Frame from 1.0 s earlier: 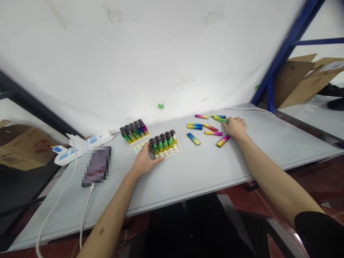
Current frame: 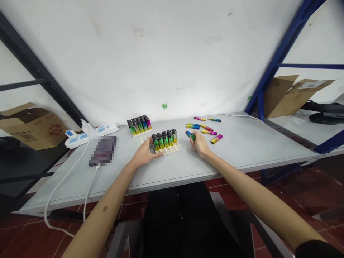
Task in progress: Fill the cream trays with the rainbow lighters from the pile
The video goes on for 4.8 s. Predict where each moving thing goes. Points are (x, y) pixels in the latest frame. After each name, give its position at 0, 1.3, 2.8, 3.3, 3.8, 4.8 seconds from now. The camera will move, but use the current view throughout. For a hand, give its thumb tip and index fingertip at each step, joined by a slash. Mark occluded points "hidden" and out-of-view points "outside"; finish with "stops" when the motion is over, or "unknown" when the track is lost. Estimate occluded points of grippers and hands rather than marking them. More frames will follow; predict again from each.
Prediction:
green and yellow lighter: (193, 138) (176, 134) stops
blue and yellow lighter: (189, 135) (189, 135) (189, 135) (190, 134) (193, 125) (194, 129)
right hand: (193, 130)/(195, 143) (176, 134)/(179, 135) (211, 118)/(214, 124) (190, 135)/(197, 135) (193, 127)/(194, 125) (193, 124)/(191, 130)

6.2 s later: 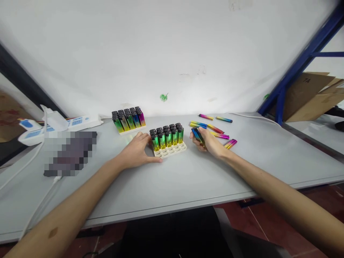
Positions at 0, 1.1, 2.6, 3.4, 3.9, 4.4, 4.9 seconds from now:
blue and yellow lighter: (198, 136) (157, 145) stops
blue and yellow lighter: (197, 126) (197, 126) (198, 126) (205, 150) (196, 132) (200, 134) (199, 135)
left hand: (162, 161)/(157, 142) (163, 153)/(155, 145) (160, 151)/(151, 144) stops
right hand: (197, 126)/(192, 139) (159, 145)/(172, 151) (205, 129)/(207, 128) (195, 130)/(201, 138) (195, 129)/(195, 135) (197, 127)/(202, 139) (196, 127)/(200, 140)

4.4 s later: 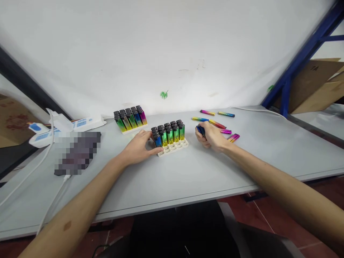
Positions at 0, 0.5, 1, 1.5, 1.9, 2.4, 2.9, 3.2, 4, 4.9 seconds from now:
blue and yellow lighter: (201, 130) (200, 131) (188, 137) (169, 141) (164, 139) stops
blue and yellow lighter: (200, 119) (200, 119) (200, 119) (200, 119) (200, 119) (201, 119) (202, 114) (198, 125) (195, 127) (176, 137)
left hand: (163, 148)/(154, 144) (163, 149)/(155, 144) (164, 149)/(155, 144) (167, 150)/(160, 137) (169, 146)/(159, 130) (169, 147)/(156, 126) (167, 149)/(159, 129) (167, 151)/(160, 131) stops
right hand: (198, 124)/(203, 135) (197, 124)/(202, 136) (186, 136)/(189, 137) (168, 143)/(168, 139) (164, 139)/(179, 144) (206, 122)/(207, 121) (201, 108)/(203, 114) (195, 115)/(201, 128) (192, 119)/(196, 133) (175, 141)/(177, 136)

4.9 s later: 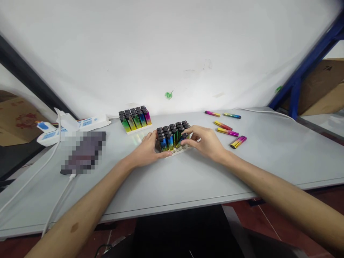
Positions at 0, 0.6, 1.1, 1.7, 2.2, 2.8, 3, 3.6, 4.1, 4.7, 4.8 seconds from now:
blue and yellow lighter: (232, 115) (232, 115) (229, 114) (228, 110) (205, 131) (214, 130) (215, 132) (215, 132) (198, 131) (185, 137) (184, 138)
right hand: (181, 142)/(182, 137) (177, 138)/(181, 142) (224, 111)/(229, 113) (225, 107)/(227, 111) (202, 131)/(200, 136) (212, 119)/(213, 135) (212, 123)/(217, 138) (211, 124)/(216, 139) (198, 131)/(199, 130) (185, 135)/(187, 137) (184, 136)/(188, 139)

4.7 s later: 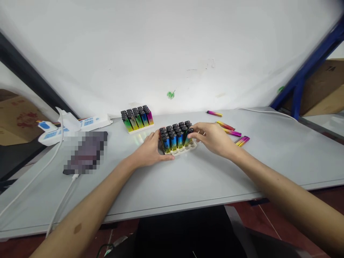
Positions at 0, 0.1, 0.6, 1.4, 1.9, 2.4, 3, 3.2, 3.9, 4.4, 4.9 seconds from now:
red and yellow lighter: (226, 126) (226, 126) (225, 124) (213, 120) (209, 132) (214, 131) (214, 131) (212, 129) (197, 134) (194, 136) (193, 135)
right hand: (188, 135)/(190, 136) (187, 136)/(191, 139) (216, 120)/(225, 129) (209, 119)/(210, 123) (205, 123)/(202, 131) (209, 123)/(216, 137) (210, 121)/(214, 135) (211, 119)/(206, 130) (197, 135)/(199, 129) (193, 134)/(194, 135) (215, 116)/(216, 115)

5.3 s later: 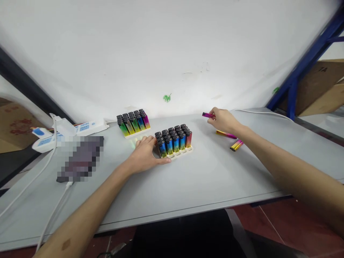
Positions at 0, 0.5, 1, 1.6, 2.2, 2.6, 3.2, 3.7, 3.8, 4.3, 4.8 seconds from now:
pink and yellow lighter: (210, 115) (206, 138) (208, 138) (207, 140) (177, 147) (166, 148) stops
pink and yellow lighter: (226, 135) (226, 135) (226, 135) (226, 135) (226, 135) (226, 135) (226, 135) (220, 130) (216, 125) (206, 135) (203, 136)
left hand: (172, 160)/(164, 142) (172, 159)/(163, 145) (171, 159)/(163, 144) (174, 156)/(161, 146) (171, 159)/(160, 148) (171, 160)/(160, 150) (170, 160)/(160, 149) (169, 156)/(160, 147) (169, 156)/(160, 147) (170, 157)/(160, 145) (168, 150)/(161, 133)
right hand: (210, 122)/(211, 118) (203, 127)/(208, 144) (203, 129)/(209, 144) (203, 131)/(209, 144) (176, 147)/(177, 143) (170, 147)/(167, 143) (178, 134)/(189, 139) (221, 134)/(224, 132) (216, 129)/(219, 127) (203, 130)/(199, 131) (200, 129)/(193, 137)

